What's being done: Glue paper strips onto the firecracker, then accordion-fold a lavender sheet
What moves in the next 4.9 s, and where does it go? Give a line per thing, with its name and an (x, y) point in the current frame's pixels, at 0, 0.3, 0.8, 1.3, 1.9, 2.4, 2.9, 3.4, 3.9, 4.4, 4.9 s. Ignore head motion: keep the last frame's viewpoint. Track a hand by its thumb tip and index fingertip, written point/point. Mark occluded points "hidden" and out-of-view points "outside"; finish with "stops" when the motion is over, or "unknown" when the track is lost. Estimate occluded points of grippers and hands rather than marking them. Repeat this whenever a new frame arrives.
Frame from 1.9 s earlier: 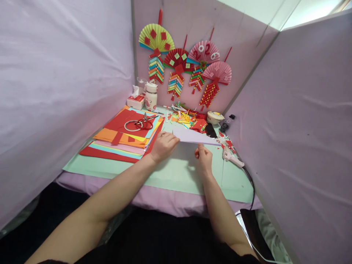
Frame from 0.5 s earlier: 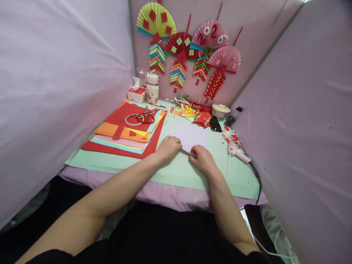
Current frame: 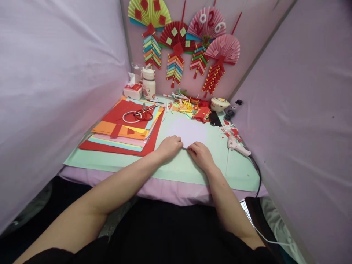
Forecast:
left hand: (181, 147)/(180, 148) (178, 145)/(177, 146) (172, 141)/(170, 142) (171, 141)/(166, 142) (171, 141)/(164, 141) (171, 141)/(165, 141) (171, 141)/(165, 140) (172, 142)/(164, 140) (171, 142)/(164, 140) (181, 148)/(188, 144) (185, 159)/(187, 145)
right hand: (190, 150)/(188, 150) (192, 149)/(192, 150) (199, 148)/(200, 152) (200, 148)/(203, 154) (201, 148)/(204, 154) (200, 149)/(205, 154) (200, 149)/(205, 154) (200, 150)/(204, 154) (200, 150)/(205, 154) (200, 150)/(207, 152) (200, 150)/(207, 152)

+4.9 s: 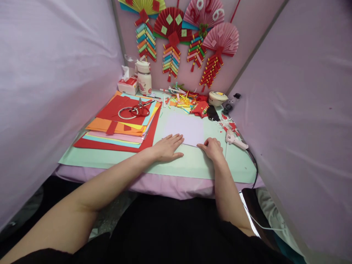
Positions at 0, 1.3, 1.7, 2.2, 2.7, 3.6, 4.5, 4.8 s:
right hand: (198, 144)/(205, 146) (185, 153)/(184, 141) (191, 156)/(193, 143) (199, 157)/(201, 146) (189, 143)/(188, 145) (187, 134)/(191, 138) (200, 132)/(198, 135) (203, 132)/(201, 135)

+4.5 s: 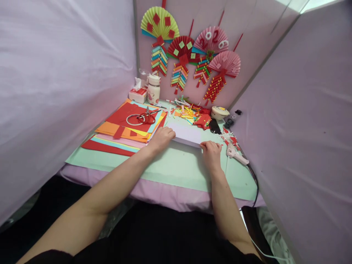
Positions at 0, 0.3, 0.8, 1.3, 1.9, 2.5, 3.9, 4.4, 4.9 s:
lavender paper sheet: (186, 134) (186, 133) (187, 133) (189, 133) (187, 135) (188, 135) (188, 132) (190, 131) (192, 130)
left hand: (174, 136)/(174, 138) (172, 134)/(170, 136) (166, 133)/(170, 135) (169, 132)/(171, 134) (183, 140)/(182, 142) (187, 142)/(185, 143) (174, 133)/(175, 135) (170, 130)/(172, 132) (173, 129)/(174, 132)
right hand: (203, 144)/(201, 147) (206, 144)/(203, 146) (209, 144)/(206, 146) (211, 143)/(208, 145) (197, 146)/(200, 139) (190, 144)/(189, 147) (205, 140)/(204, 144) (210, 140)/(208, 143) (221, 138)/(217, 140)

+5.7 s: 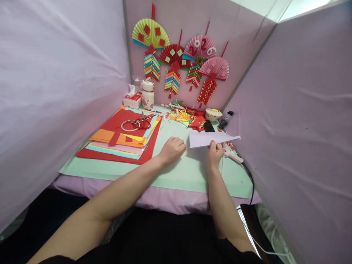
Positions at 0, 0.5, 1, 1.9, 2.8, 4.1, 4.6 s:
lavender paper sheet: (210, 139) (189, 136) (185, 140) stops
left hand: (185, 147)/(182, 149) (192, 159)/(190, 159) (177, 151)/(177, 153) (174, 148)/(172, 149) (171, 146)/(165, 147) (170, 148)/(163, 146) (176, 147)/(172, 148)
right hand: (212, 141)/(211, 149) (191, 151)/(188, 153) (190, 155)/(187, 154) (192, 153)/(193, 156) (197, 153)/(200, 158) stops

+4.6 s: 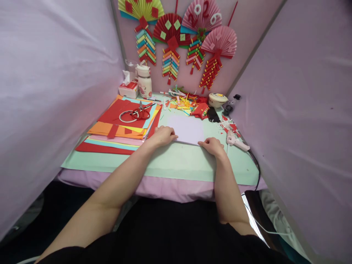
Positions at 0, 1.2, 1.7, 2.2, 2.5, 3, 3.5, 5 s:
left hand: (176, 137)/(173, 138) (181, 140)/(171, 138) (177, 139)/(169, 138) (174, 139)/(165, 137) (174, 139)/(165, 137) (173, 139)/(164, 137) (169, 138)/(163, 136) (190, 157)/(184, 139)
right hand: (199, 143)/(203, 147) (191, 142)/(196, 145) (192, 142)/(198, 145) (195, 143)/(200, 146) (196, 142)/(201, 146) (196, 143)/(203, 146) (197, 143)/(205, 146) (187, 152)/(182, 142)

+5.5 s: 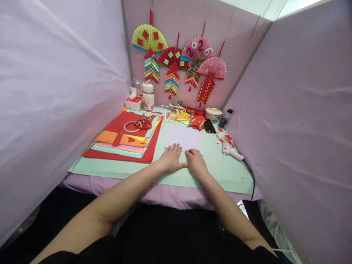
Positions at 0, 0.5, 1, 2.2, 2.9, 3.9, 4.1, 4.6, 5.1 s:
left hand: (188, 164)/(181, 148) (188, 164)/(181, 148) (188, 165)/(181, 148) (187, 164)/(179, 147) (182, 146)/(181, 147) (183, 143)/(180, 144) (181, 144)/(180, 145) (179, 142)/(177, 143) (177, 141)/(175, 142)
right hand: (189, 158)/(184, 153) (191, 158)/(185, 153) (194, 157)/(191, 154) (197, 156)/(194, 155) (189, 147)/(189, 144) (187, 142)/(189, 145) (188, 143)/(188, 145) (190, 142)/(192, 147) (193, 142)/(195, 146)

